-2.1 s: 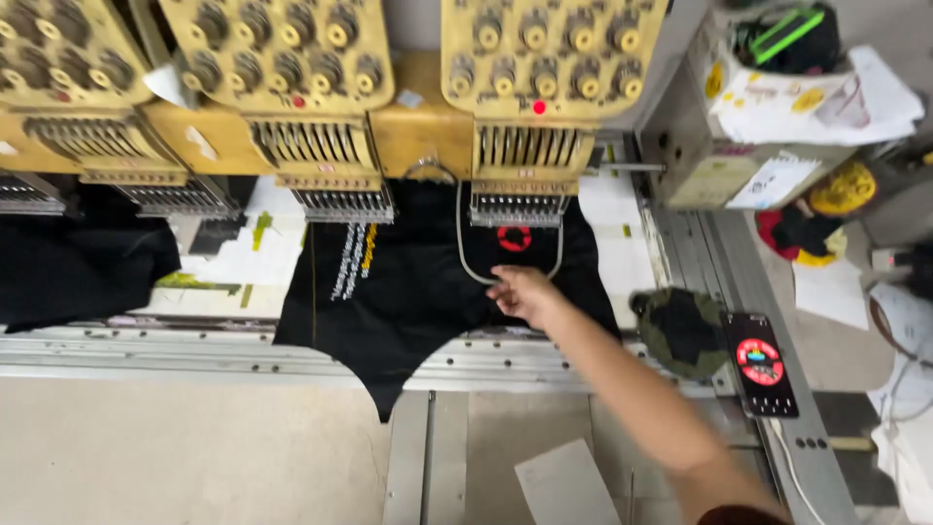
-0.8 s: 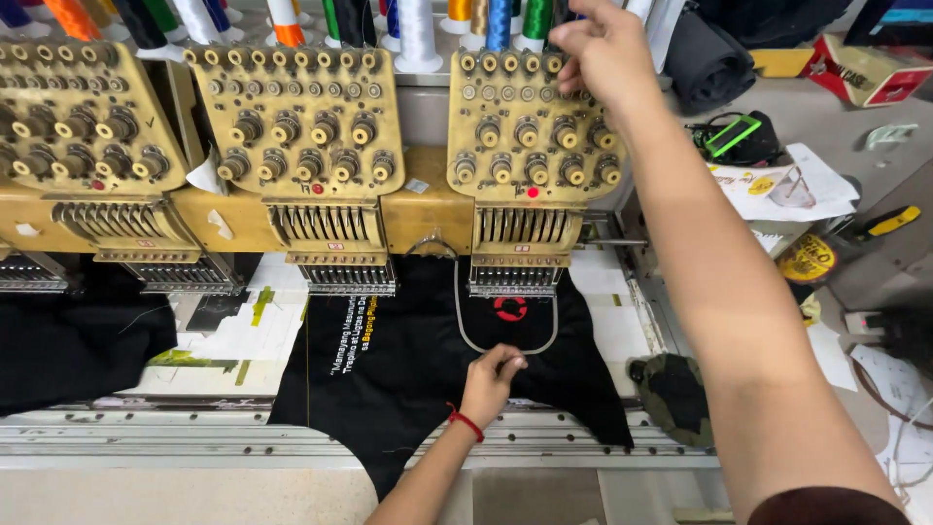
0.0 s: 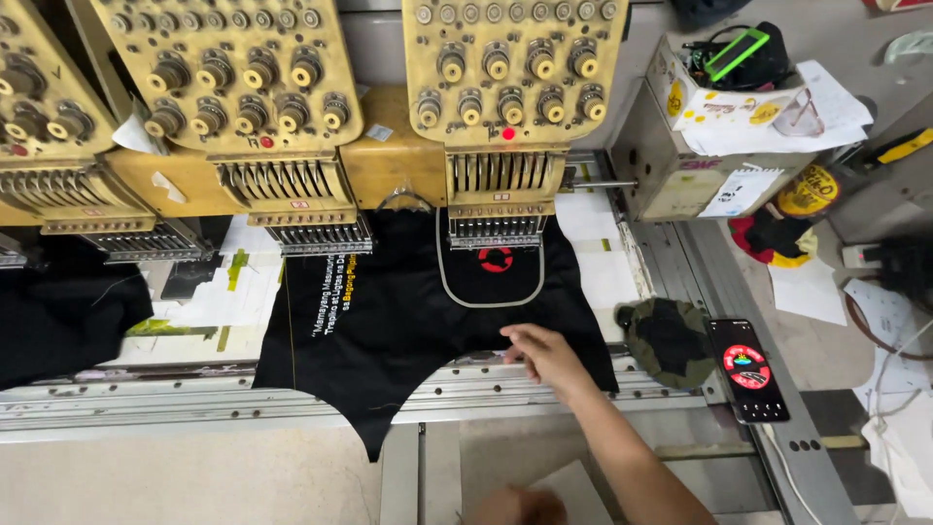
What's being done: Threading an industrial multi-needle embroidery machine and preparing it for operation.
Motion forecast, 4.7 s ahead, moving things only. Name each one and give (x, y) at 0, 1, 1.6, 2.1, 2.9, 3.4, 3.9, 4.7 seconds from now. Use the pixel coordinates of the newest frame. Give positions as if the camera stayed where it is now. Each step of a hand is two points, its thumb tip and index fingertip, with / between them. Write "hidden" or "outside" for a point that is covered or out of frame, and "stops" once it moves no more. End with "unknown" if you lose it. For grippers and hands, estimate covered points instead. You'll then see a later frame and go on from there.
right hand: (512, 336)/(503, 333) (521, 387)/(513, 379) (520, 387)/(512, 379) (519, 382)/(512, 375) (521, 383)/(513, 376) (602, 188)/(585, 211) outside (554, 297)/(542, 302)

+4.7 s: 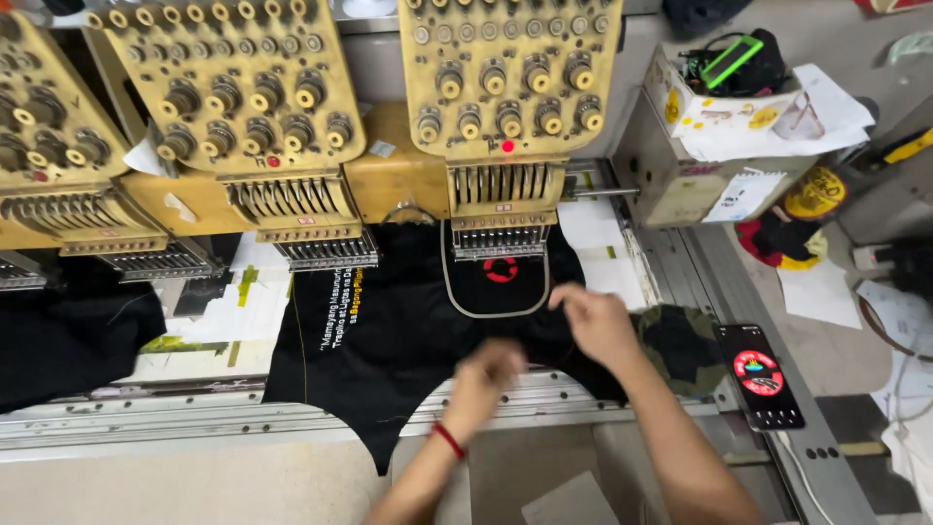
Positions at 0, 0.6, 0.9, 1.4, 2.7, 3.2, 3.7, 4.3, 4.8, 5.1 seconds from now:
thin blue embroidery thread: hidden hidden hidden (503, 301) (492, 296) (494, 310) (495, 315) (511, 283) (526, 305) (519, 293)
left hand: (503, 380)/(522, 372) (520, 416)/(536, 410) (503, 362)/(499, 334) (499, 349)/(503, 349) (488, 359)/(493, 362) (486, 383)/(490, 385) (488, 396)/(494, 398) (511, 337)/(515, 304) (528, 444)/(538, 439) (530, 360)/(538, 356)
right hand: (561, 309)/(549, 314) (541, 321)/(520, 312) (551, 335)/(536, 338) (551, 439)/(551, 432) unknown

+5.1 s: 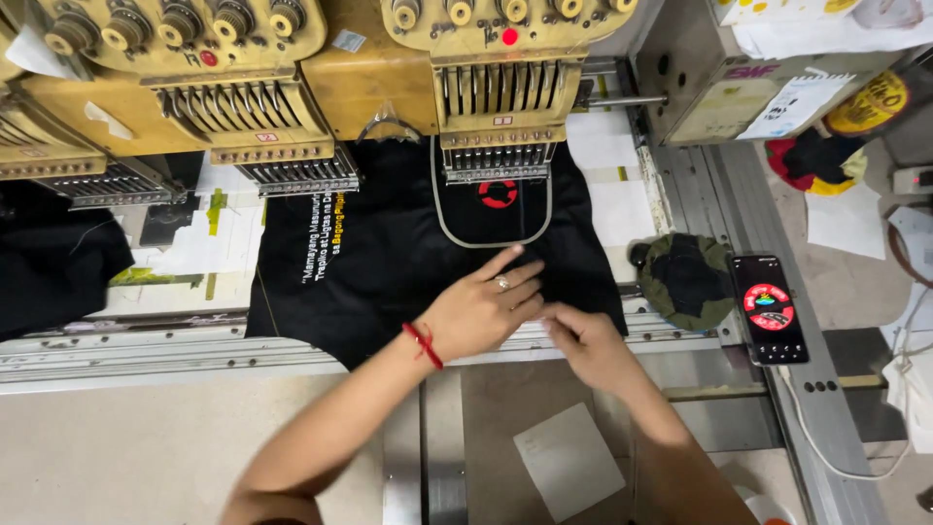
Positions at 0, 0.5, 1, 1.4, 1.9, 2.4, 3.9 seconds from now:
thin blue embroidery thread: (522, 226) (523, 242) (510, 180) (515, 151) (515, 153) (513, 149) (515, 190)
left hand: (533, 305)/(541, 299) (527, 276)/(532, 279) (494, 188)/(504, 181) (502, 166)/(512, 161) (506, 164)/(515, 162) (506, 154)/(516, 155) (507, 205)/(518, 205)
right hand: (548, 328)/(529, 320) (539, 339)/(532, 288) (519, 182)/(521, 179) (520, 140)/(519, 142) (518, 140)/(521, 147) (514, 137)/(519, 143) (516, 187)/(518, 185)

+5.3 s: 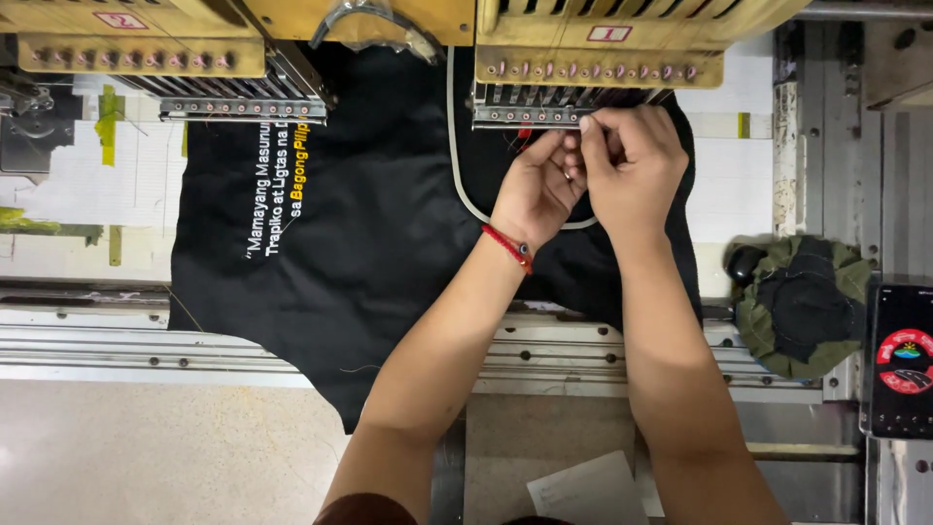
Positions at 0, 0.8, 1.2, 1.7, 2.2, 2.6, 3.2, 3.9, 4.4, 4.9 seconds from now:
thin blue embroidery thread: (574, 131) (562, 154) (571, 158) (581, 155) (588, 150) (594, 146) (569, 165) (574, 159) stops
left hand: (563, 128)/(569, 141) (530, 154)/(540, 153) (552, 154)/(558, 156) (553, 136)/(564, 134) (558, 129)/(552, 137) (583, 172)/(584, 183) (559, 169)/(563, 156) (579, 209)/(563, 146) (538, 159)/(513, 134) (534, 138)/(521, 146)
right hand: (594, 113)/(591, 119) (578, 164)/(577, 170) (589, 157)/(582, 165) (598, 149)/(596, 162) (601, 146)/(596, 164) (613, 144)/(601, 136) (582, 159)/(578, 162) (583, 156)/(584, 156) (589, 158)/(592, 157) (589, 163)/(595, 160)

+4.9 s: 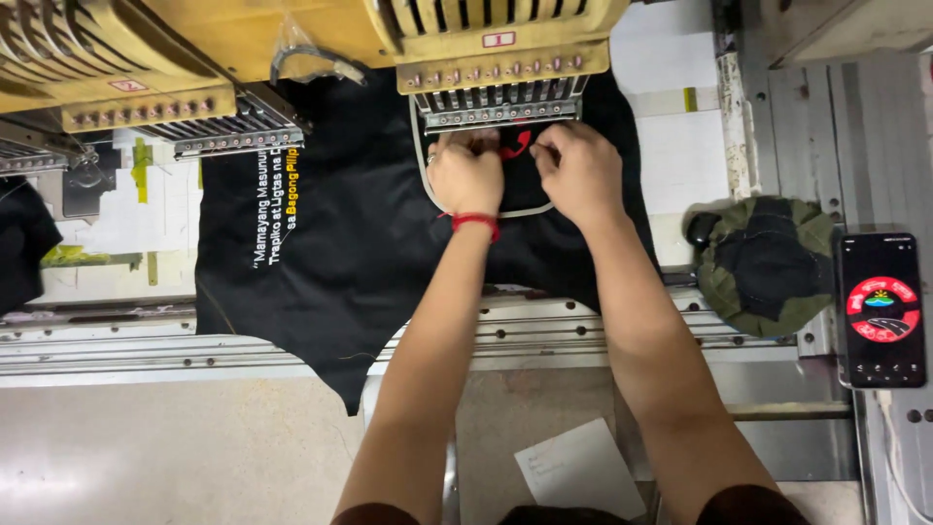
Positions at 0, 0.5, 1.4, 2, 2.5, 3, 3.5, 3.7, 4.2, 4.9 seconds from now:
left hand: (490, 134)/(481, 142) (492, 129)/(489, 134) (496, 142)/(489, 149) (467, 172)/(460, 171) (464, 151)/(453, 142) (476, 125)/(475, 126) (484, 157)/(489, 156) (509, 157)/(516, 142) (506, 142)/(518, 131) (496, 157)/(509, 140)

